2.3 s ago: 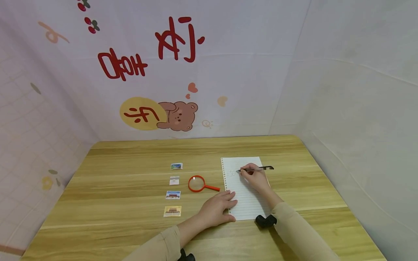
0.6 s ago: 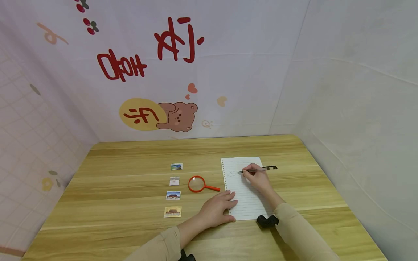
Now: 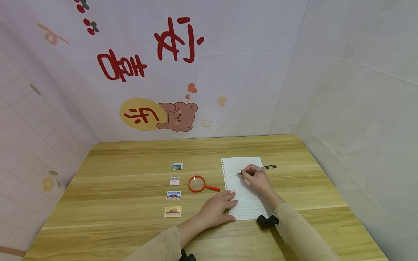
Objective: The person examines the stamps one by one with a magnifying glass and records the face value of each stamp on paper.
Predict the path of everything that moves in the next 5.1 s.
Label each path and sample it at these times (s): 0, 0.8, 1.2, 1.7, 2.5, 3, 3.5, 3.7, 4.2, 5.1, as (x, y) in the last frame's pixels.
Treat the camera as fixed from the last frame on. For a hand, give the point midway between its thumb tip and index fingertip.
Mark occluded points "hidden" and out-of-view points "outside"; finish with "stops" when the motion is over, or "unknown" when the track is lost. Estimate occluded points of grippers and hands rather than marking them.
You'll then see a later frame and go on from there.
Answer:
black and clear pen: (257, 170) (259, 171) (260, 171) (262, 170) (264, 170) (259, 175) (258, 174) (260, 175) (256, 176) (282, 176)
right hand: (244, 174) (245, 174) (247, 175) (247, 172) (248, 167) (250, 167) (252, 164) (254, 163) (259, 162) (279, 163)

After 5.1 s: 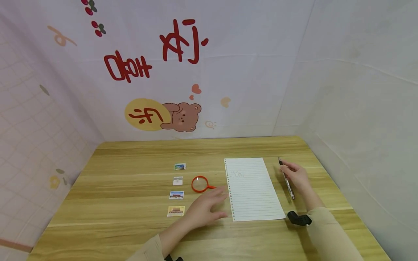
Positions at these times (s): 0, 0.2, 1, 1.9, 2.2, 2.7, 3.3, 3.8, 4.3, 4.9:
black and clear pen: (286, 178) (290, 179) (295, 182) stops
red magnifying glass: (205, 186) (205, 186) (205, 186) (205, 186) (205, 186) (205, 186) (205, 186) (205, 186) (204, 186) (187, 192)
left hand: (228, 206) (219, 205) (191, 197) (174, 195) (172, 194) stops
right hand: (283, 165) (286, 166) (290, 170) (291, 170) (284, 164) (253, 169) (224, 181) (214, 188) (213, 190) (196, 195)

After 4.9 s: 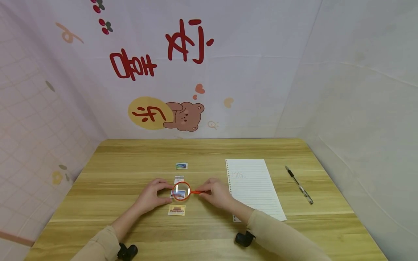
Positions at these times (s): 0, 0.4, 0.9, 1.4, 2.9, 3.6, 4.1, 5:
red magnifying glass: (188, 191) (184, 193) (182, 192) (183, 192) (205, 181) stops
right hand: (197, 195) (193, 196) (190, 195) (191, 195) (213, 185) (214, 187) (217, 185) (246, 182)

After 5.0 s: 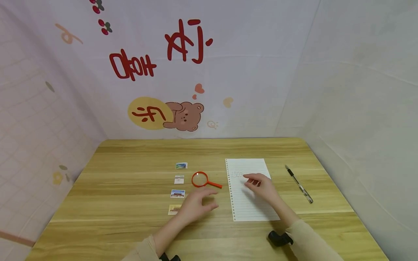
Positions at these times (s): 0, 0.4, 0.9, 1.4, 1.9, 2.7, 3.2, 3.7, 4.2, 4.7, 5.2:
black and clear pen: (298, 183) (298, 183) (298, 183) (298, 183) (297, 182) (298, 183) (299, 180) (291, 179) (288, 176) (291, 169) (283, 171)
left hand: (218, 200) (233, 204) (242, 206) (241, 207) (240, 210) unknown
right hand: (246, 182) (262, 177) (280, 172) (291, 169) (293, 171) (293, 172) (294, 170) (293, 164) (282, 163) (273, 163) (265, 170)

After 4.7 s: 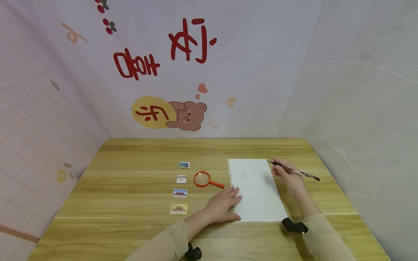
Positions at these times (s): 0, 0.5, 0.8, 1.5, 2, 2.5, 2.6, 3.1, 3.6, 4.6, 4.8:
black and clear pen: (294, 170) (286, 172) (281, 172) stops
right hand: (276, 164) (267, 171) (263, 173) (262, 172) (261, 173) (261, 173) (260, 173) (260, 177) (262, 173) (264, 176) (263, 177)

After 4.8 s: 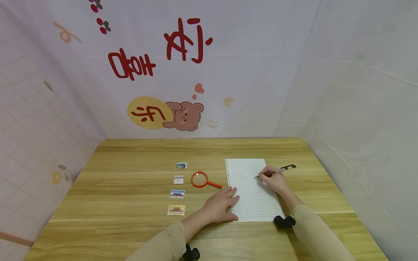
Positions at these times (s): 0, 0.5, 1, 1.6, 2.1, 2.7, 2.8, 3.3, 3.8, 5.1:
right hand: (260, 176) (260, 172) (261, 173) (264, 172) (264, 173) (263, 176) (263, 176) (265, 176) (265, 173) (268, 172)

